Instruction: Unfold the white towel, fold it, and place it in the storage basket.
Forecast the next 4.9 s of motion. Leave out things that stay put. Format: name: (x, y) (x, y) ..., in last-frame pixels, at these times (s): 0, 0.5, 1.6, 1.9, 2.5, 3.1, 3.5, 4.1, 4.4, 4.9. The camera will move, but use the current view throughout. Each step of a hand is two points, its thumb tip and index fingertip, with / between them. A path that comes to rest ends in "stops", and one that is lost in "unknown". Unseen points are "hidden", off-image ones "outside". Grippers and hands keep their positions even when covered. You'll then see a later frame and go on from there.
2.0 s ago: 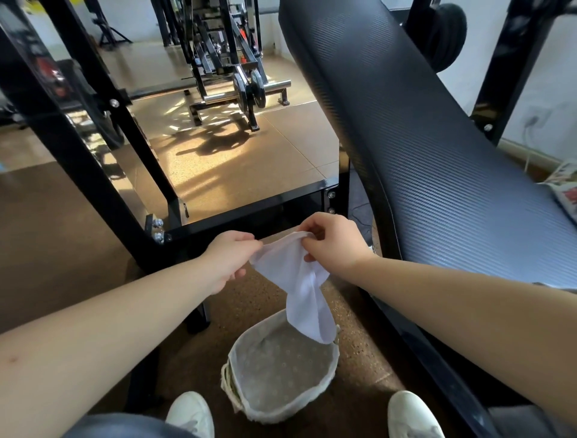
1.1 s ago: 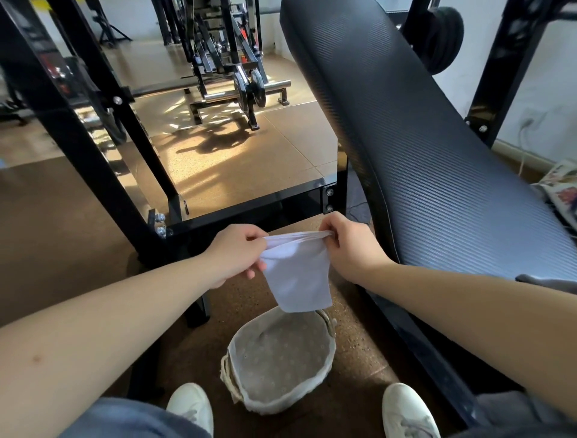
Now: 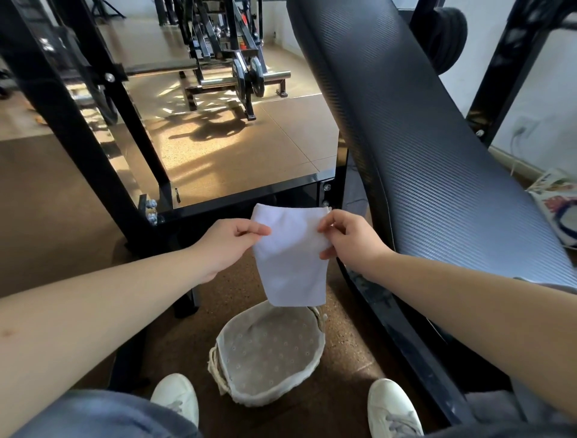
white towel: (292, 255) (290, 262) (291, 265) (283, 262) (290, 264) (288, 261) (289, 255) (286, 254) (285, 249) (288, 242)
left hand: (258, 233)/(271, 229) (263, 251)/(269, 223) (262, 224)/(261, 218) (251, 221)/(252, 221) (272, 250)/(274, 217) (271, 254)/(270, 214) (272, 249)/(271, 227) (262, 224)/(251, 205) (256, 221)/(264, 215) (271, 254)/(272, 214)
right hand: (330, 226)/(320, 231) (316, 253)/(310, 220) (322, 227)/(324, 213) (316, 243)/(321, 220) (312, 258)/(309, 219) (311, 255)/(309, 220) (315, 248)/(313, 231) (311, 226)/(318, 214) (311, 234)/(317, 203) (315, 251)/(309, 215)

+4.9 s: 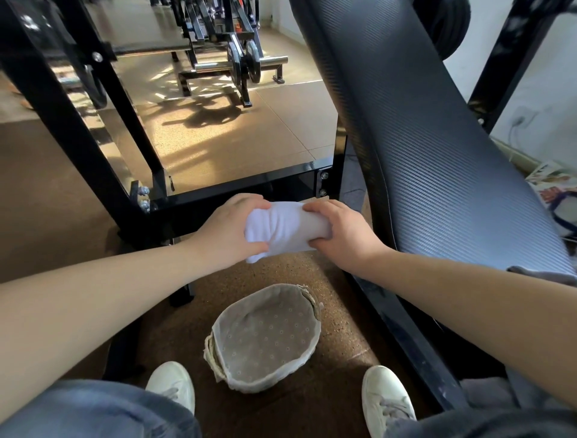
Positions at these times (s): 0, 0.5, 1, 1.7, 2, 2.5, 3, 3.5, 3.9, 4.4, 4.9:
white towel: (285, 229) (285, 240) (294, 225) (273, 221) (282, 233) (274, 253) (267, 285) (251, 331) (245, 348) (241, 350) (237, 347)
left hand: (267, 242)/(268, 201) (260, 250)/(264, 222) (276, 237)/(282, 225) (279, 219)/(251, 185) (282, 233)/(274, 183) (270, 259)/(254, 200) (226, 295)/(224, 263) (227, 352)/(226, 321) (232, 354)/(224, 321) stops
right hand: (312, 239)/(306, 203) (300, 251)/(297, 219) (309, 237)/(313, 216) (301, 230)/(292, 207) (289, 240)/(290, 196) (278, 259)/(274, 211) (270, 285)/(258, 248) (254, 327)/(246, 300) (253, 340)/(239, 319) (250, 350)/(240, 321) (241, 370)/(224, 340)

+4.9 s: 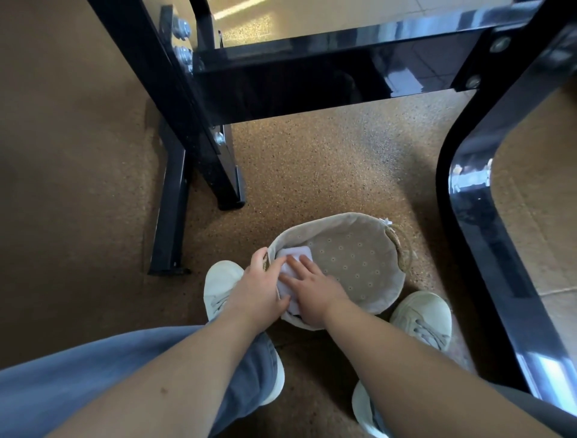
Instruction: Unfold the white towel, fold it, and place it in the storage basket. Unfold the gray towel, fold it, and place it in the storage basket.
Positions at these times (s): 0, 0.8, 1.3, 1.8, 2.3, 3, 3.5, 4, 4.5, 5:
white towel: (292, 275) (296, 279) (303, 288) (303, 288) (303, 288) hidden hidden hidden hidden hidden
left hand: (290, 289)/(284, 249) (292, 298)/(288, 250) (316, 282)/(314, 224) (468, 277)/(482, 166) outside unknown
right hand: (296, 303)/(279, 266) (315, 305)/(294, 270) (366, 276)/(344, 229) outside/(571, 139) unknown

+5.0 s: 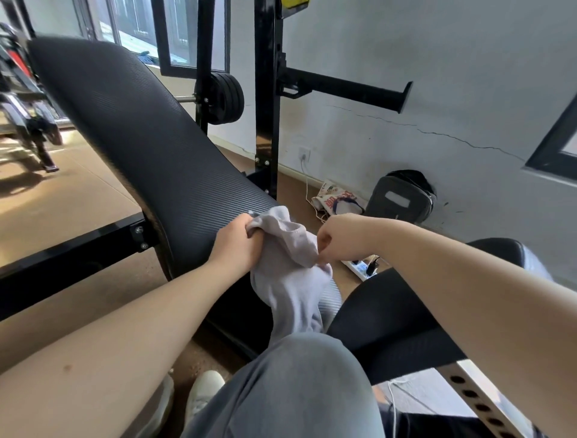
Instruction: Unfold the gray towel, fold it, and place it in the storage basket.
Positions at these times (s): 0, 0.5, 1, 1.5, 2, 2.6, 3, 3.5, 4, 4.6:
gray towel: (290, 273) (294, 281) (307, 298) (273, 306) (269, 310) (235, 285) (246, 294) (243, 292) (251, 240) (216, 251)
crumpled white towel: hidden hidden hidden (336, 307) (322, 300) (309, 298) (300, 303) stops
left hand: (257, 223)/(255, 236) (272, 266)/(277, 264) (297, 266)/(279, 208) (266, 286)/(270, 246) (279, 316)/(280, 280) (218, 228)/(224, 217) (262, 301)/(268, 256) (258, 285)/(236, 232) (243, 243)/(253, 233) (250, 302)/(263, 268)
right hand: (317, 261)/(325, 256) (308, 243)/(308, 244) (288, 252)/(275, 246) (303, 304)/(299, 276) (292, 254)/(285, 252) (308, 309)/(301, 275) (281, 282)/(278, 243) (262, 304)/(251, 235) (263, 291)/(271, 227) (257, 238)/(254, 250)

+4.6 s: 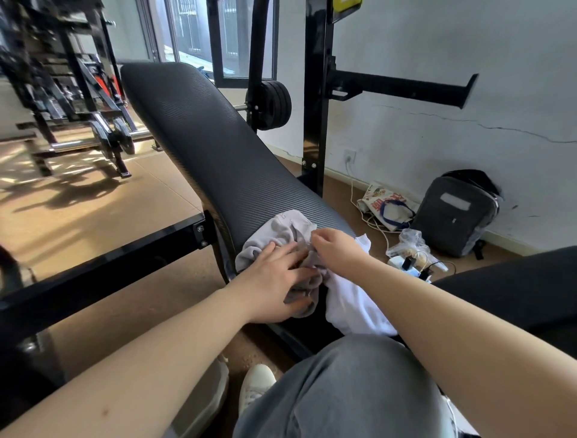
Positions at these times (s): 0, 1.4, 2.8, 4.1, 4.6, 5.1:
gray towel: (283, 248) (290, 261) (294, 255) (281, 158) (273, 69) (254, 131)
left hand: (309, 299)/(320, 268) (299, 214)/(293, 209) (263, 206)/(267, 199) outside outside outside
right hand: (313, 238)/(310, 249) (319, 191)/(326, 187) (371, 177)/(346, 168) outside outside outside

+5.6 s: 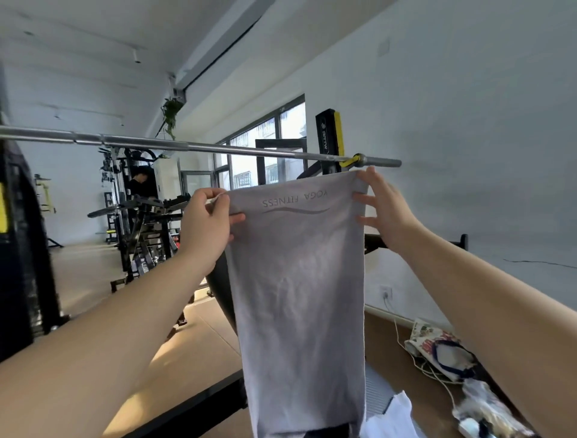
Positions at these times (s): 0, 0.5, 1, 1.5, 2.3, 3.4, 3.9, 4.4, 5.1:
gray towel: (298, 307) (311, 284) (293, 305) (279, 327) (280, 333) (291, 351) (291, 351) (291, 351) (285, 345)
left hand: (221, 192)/(226, 190) (219, 150)/(220, 147) (216, 215)/(218, 215) (215, 256)/(217, 256) (212, 273)/(214, 271) (246, 297)/(244, 284) (285, 339)/(287, 325) (321, 416)/(327, 394) outside/(324, 420)
right hand: (367, 165)/(353, 173) (364, 149)/(365, 128) (316, 210)/(315, 194) (293, 253)/(297, 244) (279, 276)/(278, 267) (285, 289)/(289, 272) (325, 334)/(324, 317) (365, 394)/(349, 367) (386, 347)/(363, 347)

